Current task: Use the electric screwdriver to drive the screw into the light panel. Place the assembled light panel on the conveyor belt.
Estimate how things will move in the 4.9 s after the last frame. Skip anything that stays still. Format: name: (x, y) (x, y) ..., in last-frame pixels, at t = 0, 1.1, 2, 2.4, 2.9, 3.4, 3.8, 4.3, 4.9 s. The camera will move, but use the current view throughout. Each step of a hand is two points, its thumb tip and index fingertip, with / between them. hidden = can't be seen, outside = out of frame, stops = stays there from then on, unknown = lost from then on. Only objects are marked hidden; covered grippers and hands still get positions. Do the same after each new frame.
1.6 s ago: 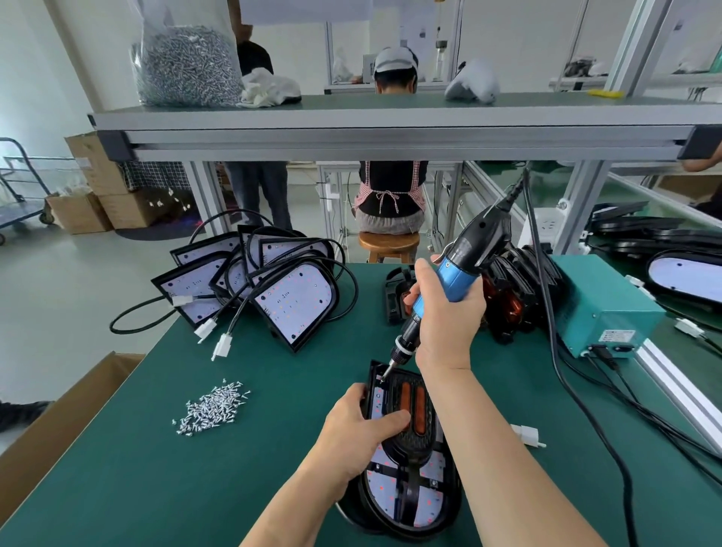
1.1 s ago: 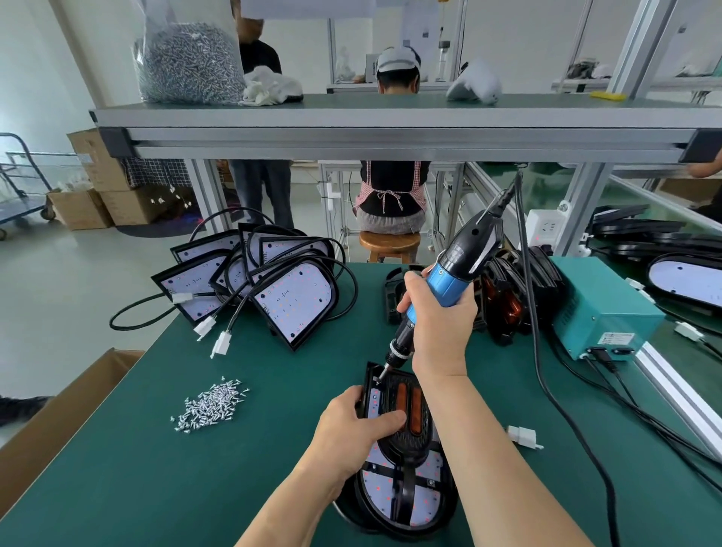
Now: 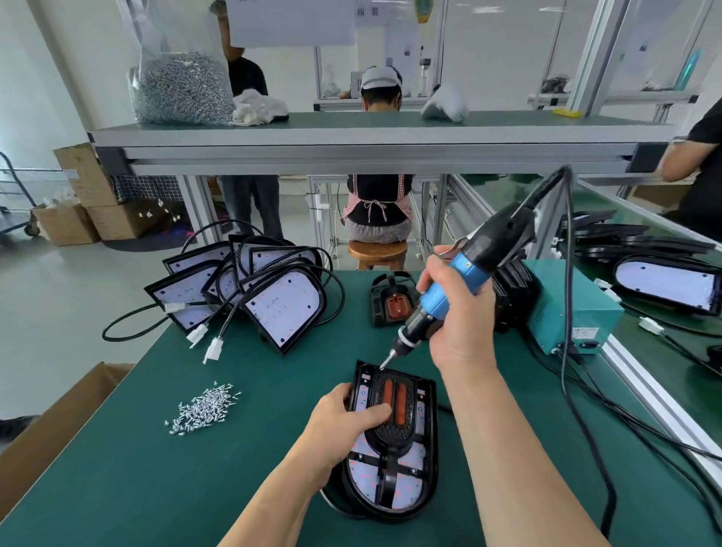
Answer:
blue and black electric screwdriver: (460, 277) (548, 394) (551, 410) stops
assembled light panel with orange strips: (389, 442) (394, 446) (390, 447) (383, 439) (394, 422) (480, 382) (661, 356) outside outside
left hand: (391, 410)/(377, 399) (386, 401)/(351, 418) (380, 403)/(352, 426) (375, 400)/(353, 420) (382, 395)/(365, 397) (364, 390)/(371, 393) (368, 394)/(368, 393) stops
right hand: (424, 263)/(436, 258) (519, 374)/(543, 389) (492, 389)/(482, 384) (436, 395)/(444, 407) (410, 408)/(411, 402) (499, 373)/(490, 365) (684, 364)/(670, 362) outside outside

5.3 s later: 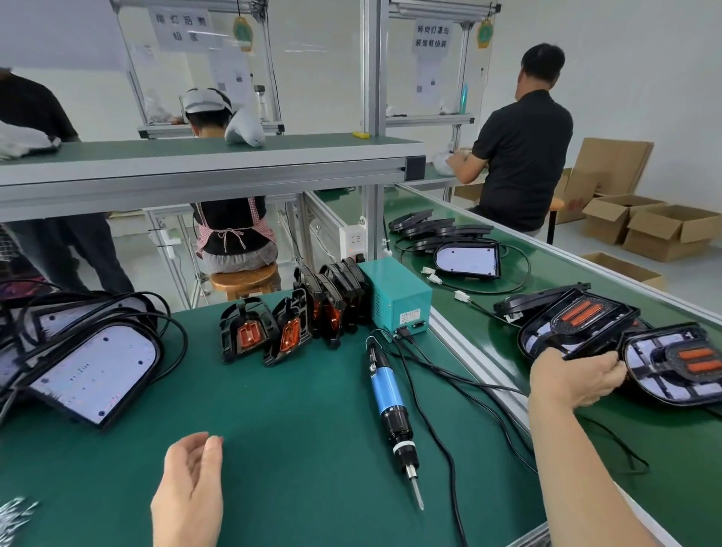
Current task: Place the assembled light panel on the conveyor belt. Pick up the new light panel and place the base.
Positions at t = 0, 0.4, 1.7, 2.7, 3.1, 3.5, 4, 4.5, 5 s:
white LED panel with black rim and cable: (95, 372) (95, 372) (95, 372) (160, 494) (173, 518) (210, 484) (225, 457) (223, 456) (217, 449)
black frame cover with orange strips: (248, 329) (248, 329) (248, 329) (248, 329) (248, 329) (248, 329) (248, 329) (247, 321) (191, 309)
left hand: (213, 439)/(212, 437) (218, 438)/(214, 435) (76, 385)/outside (113, 420)/(99, 441) (164, 433)/(136, 437) (230, 395)/(227, 403) (240, 348)/(244, 358) (245, 352)/(242, 344) (151, 305)/(170, 309)
right hand: (554, 355)/(613, 357) (440, 350)/(473, 321) (278, 426)/(260, 421) (294, 373)/(294, 349) (224, 434)/(211, 436) (227, 433)/(230, 411) (250, 415)/(248, 415) (252, 414)/(247, 416) (251, 411)/(247, 409)

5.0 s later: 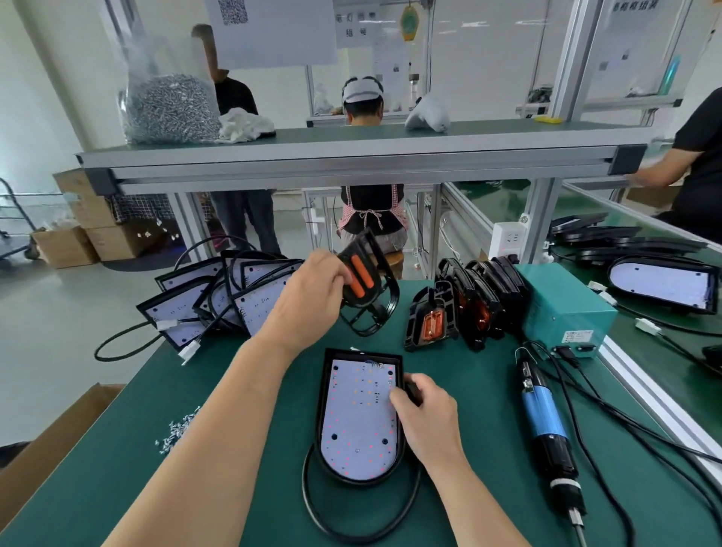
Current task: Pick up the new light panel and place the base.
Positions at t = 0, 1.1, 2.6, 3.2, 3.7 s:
blue and black electric screwdriver: (544, 415) (544, 415) (544, 415) (544, 415) (536, 402)
white LED panel with black rim and cable: (360, 415) (359, 420) (362, 430) (365, 445) (375, 455)
black frame cover with orange strips: (365, 284) (361, 399) (360, 434) stops
small silver screw: hidden hidden (223, 412) (280, 402) (300, 419)
left hand: (334, 274)/(347, 280) (341, 341)/(348, 347) (221, 406)/(227, 405) (273, 404)/(273, 412) (299, 424)/(291, 409)
right hand: (394, 391)/(392, 388) (398, 377)/(393, 374) (389, 393)/(388, 386) (398, 413)/(396, 408) (504, 396)/(526, 383)

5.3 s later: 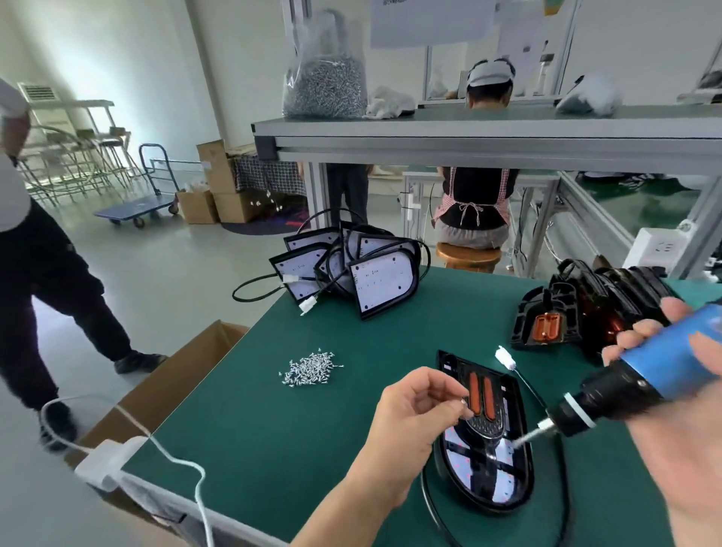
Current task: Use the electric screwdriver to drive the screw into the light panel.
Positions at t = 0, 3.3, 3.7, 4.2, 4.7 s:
blue and black electric screwdriver: (668, 363) outside (704, 365) (689, 327) (623, 315)
small silver screw: (465, 403) (520, 432) (512, 414) (525, 378) (512, 388)
left hand: (459, 406)/(466, 395) (508, 437)/(526, 419) (496, 425)/(520, 405) (455, 371)/(425, 344) (487, 403)/(453, 384)
right hand: (665, 354)/(614, 325) outside (681, 317)/(693, 317) (672, 285)/(687, 295) (593, 289)/(608, 295)

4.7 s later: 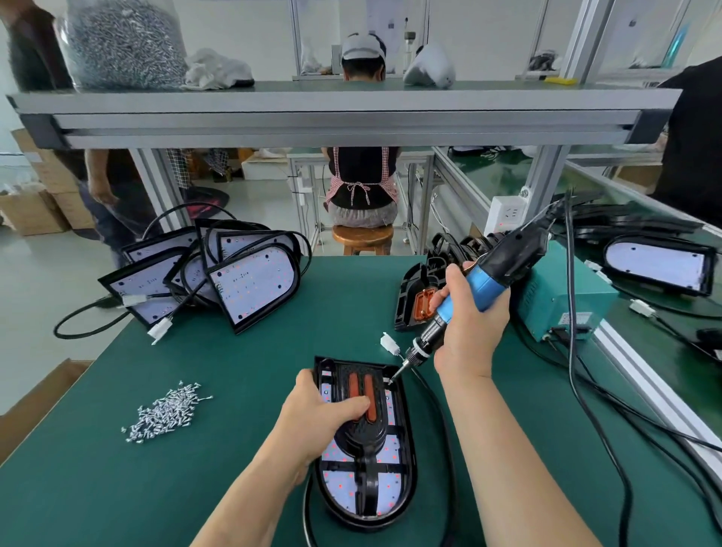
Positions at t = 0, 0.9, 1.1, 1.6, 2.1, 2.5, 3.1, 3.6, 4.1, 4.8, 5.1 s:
blue and black electric screwdriver: (476, 290) (453, 286) (439, 283) (447, 290) (517, 331) (543, 372) (555, 386) (555, 376) (552, 378) (550, 382) (542, 375)
small silver screw: hidden hidden hidden hidden hidden (203, 392) (275, 417) (378, 453) (385, 456) (381, 455) (378, 449)
left hand: (369, 404)/(338, 387) (370, 401)/(340, 380) (369, 401)/(340, 382) (369, 405)/(344, 388) (314, 365)/(294, 364) (200, 388)/(210, 380) (230, 389)/(239, 394) (366, 454)/(374, 458) (372, 459)/(384, 468) (367, 455)/(380, 460) (373, 461)/(378, 436)
right hand: (450, 267)/(464, 270) (424, 275)/(441, 274) (410, 277)/(425, 272) (418, 275)/(435, 267) (505, 295)/(512, 305) (533, 338)/(538, 348) (543, 346)/(552, 355) (539, 322)/(547, 333) (535, 324)/(544, 334) (548, 344)/(552, 343) (524, 331)/(538, 339)

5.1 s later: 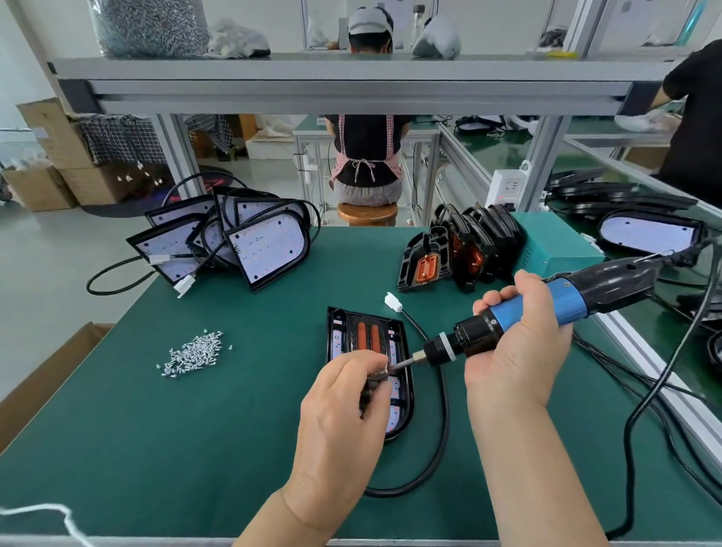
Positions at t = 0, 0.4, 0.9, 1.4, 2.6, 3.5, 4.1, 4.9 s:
blue and black electric screwdriver: (525, 310) (503, 288) (472, 293) (455, 294) (524, 330) (524, 346) (517, 304) (524, 310)
black frame cover with orange strips: (369, 342) (369, 358) (368, 357) stops
small silver screw: (384, 372) (402, 382) (396, 395) (393, 394) hidden hidden hidden hidden
small silver screw: hidden hidden hidden hidden hidden (259, 348) (377, 370) (381, 372)
left hand: (378, 383)/(384, 361) (371, 353)/(331, 355) (376, 359)/(346, 358) (376, 356)/(349, 357) (322, 332)/(309, 342) (249, 326)/(247, 330) (369, 372)/(371, 364) (374, 374)/(372, 369)
right hand: (511, 273)/(524, 281) (476, 263)/(494, 266) (438, 277)/(456, 277) (417, 282)/(436, 280) (512, 299)/(520, 310) (516, 317)/(518, 322) (509, 264)/(517, 270) (519, 276)/(523, 279)

